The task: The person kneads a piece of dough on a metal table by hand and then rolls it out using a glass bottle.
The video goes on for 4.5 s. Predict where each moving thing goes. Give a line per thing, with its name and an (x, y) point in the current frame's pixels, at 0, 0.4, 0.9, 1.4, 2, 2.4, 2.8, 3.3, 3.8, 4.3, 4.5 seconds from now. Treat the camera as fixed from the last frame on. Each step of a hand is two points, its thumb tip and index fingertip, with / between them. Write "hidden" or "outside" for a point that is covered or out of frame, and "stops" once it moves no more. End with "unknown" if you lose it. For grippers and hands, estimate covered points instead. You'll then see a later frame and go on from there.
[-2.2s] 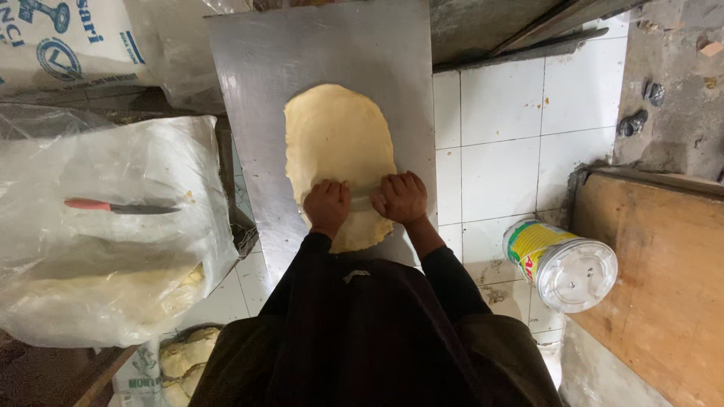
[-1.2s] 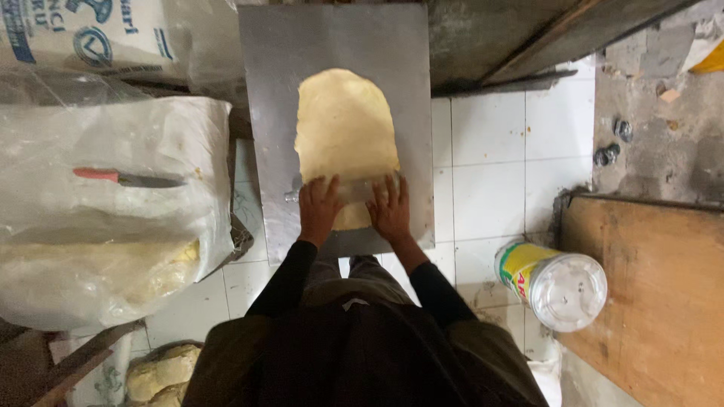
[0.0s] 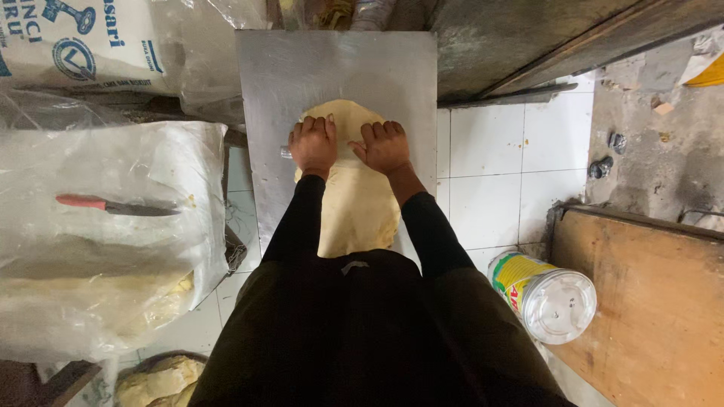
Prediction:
clear glass bottle: (344, 151) (353, 196) (365, 208) (364, 159) (364, 165) (345, 207) (342, 175) (340, 121) (342, 124) (339, 200) (336, 227)
left hand: (329, 120)/(324, 129) (351, 204)/(335, 182) (359, 216)/(351, 194) (347, 128)/(340, 135) (359, 167)/(347, 151) (338, 218)/(328, 197) (328, 171)/(324, 164) (317, 86)/(313, 96) (323, 102)/(313, 99) (329, 208)/(310, 189) (320, 234)/(308, 219)
right hand: (349, 145)/(368, 136) (357, 209)/(374, 177) (378, 209)/(396, 191) (388, 136)/(399, 136) (378, 158)/(395, 143) (357, 211)/(373, 187) (364, 171)/(371, 159) (363, 104)/(372, 99) (356, 117)/(378, 107) (358, 214)/(373, 182) (356, 236)/(365, 207)

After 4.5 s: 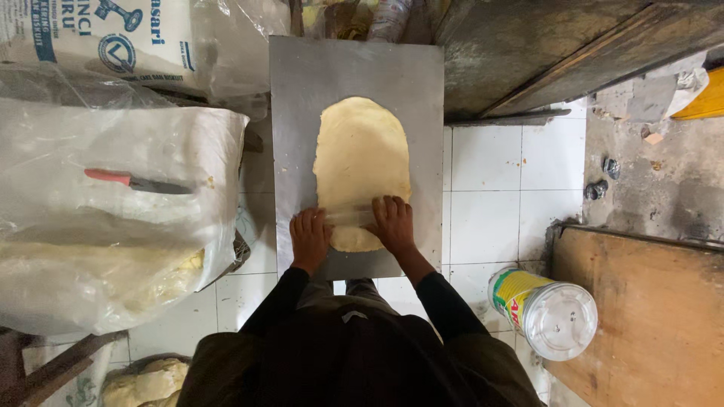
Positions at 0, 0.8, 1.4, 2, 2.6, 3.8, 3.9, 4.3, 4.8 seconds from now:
clear glass bottle: (347, 216) (342, 143) (341, 104) (371, 195) (376, 141) (360, 152) (353, 159) (352, 127) (353, 90)
left hand: (332, 223)/(321, 208) (312, 129)/(312, 134) (315, 79)/(308, 83) (360, 202)/(349, 181) (358, 119)/(353, 121) (351, 151)/(344, 137) (341, 167)/(333, 149) (325, 122)/(322, 117) (316, 70)/(316, 71)
right hand: (365, 227)/(375, 197) (366, 138)/(375, 127) (357, 102)/(377, 81) (385, 205)/(400, 179) (387, 132)/(402, 125) (367, 166)/(377, 133) (360, 172)/(371, 138) (375, 112)/(386, 105) (373, 55)/(394, 39)

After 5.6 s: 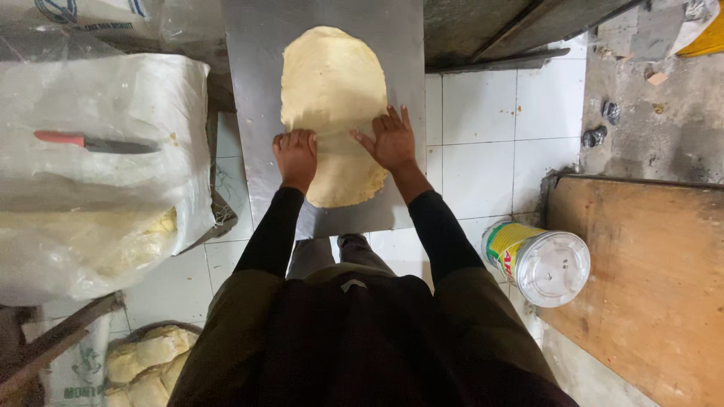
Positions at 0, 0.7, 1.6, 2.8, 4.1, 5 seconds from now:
clear glass bottle: (338, 142) (352, 186) (351, 116) (352, 182) (329, 193) (330, 171)
left hand: (313, 135)/(311, 133) (340, 191)/(333, 173) (334, 59)/(328, 72) (345, 196)/(334, 168) (321, 183)/(314, 180) (321, 153)/(316, 161)
right hand: (360, 136)/(378, 123) (366, 187)/(383, 169) (367, 76)/(383, 67) (365, 197)/(376, 164) (342, 206)/(347, 178) (344, 188)/(356, 159)

